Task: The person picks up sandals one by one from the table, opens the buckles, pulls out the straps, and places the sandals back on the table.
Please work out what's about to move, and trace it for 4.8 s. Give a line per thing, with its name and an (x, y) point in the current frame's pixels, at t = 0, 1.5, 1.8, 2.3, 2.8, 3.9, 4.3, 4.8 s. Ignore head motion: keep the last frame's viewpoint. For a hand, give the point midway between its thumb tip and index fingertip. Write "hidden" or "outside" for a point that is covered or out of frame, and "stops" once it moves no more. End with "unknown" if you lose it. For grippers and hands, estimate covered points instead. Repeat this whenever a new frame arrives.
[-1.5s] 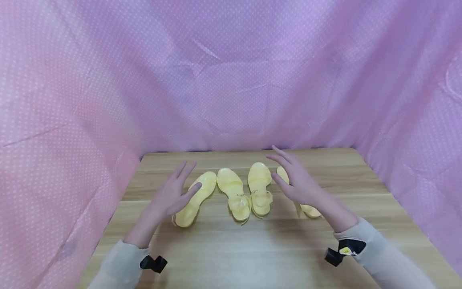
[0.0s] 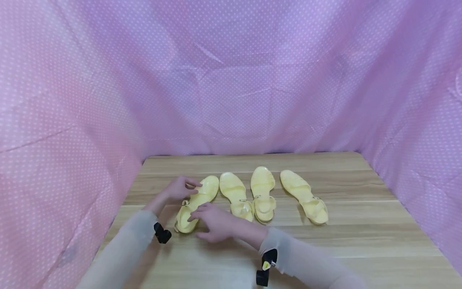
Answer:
yellow jelly sandal: (197, 204) (222, 234) (222, 234) (220, 234) (221, 232) (223, 231) (224, 228) (224, 227)
left hand: (196, 190) (204, 230) (211, 237) (221, 249) (221, 247) (226, 244) (224, 240) (229, 243)
right hand: (189, 230) (248, 247) (239, 250) (220, 245) (220, 244) (226, 240) (223, 235) (225, 234)

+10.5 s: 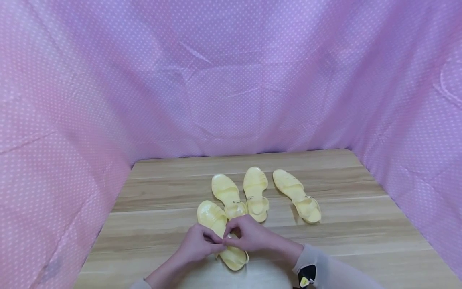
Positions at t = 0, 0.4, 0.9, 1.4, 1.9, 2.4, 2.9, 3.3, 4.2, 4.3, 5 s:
left hand: (223, 249) (222, 249) (221, 249) (222, 249) (221, 248) (222, 249) (221, 249) (221, 249) (216, 244) (215, 242) (222, 248)
right hand: (222, 244) (222, 244) (223, 243) (224, 243) (225, 243) (224, 245) (222, 245) (223, 244) (211, 242) (211, 241) (224, 243)

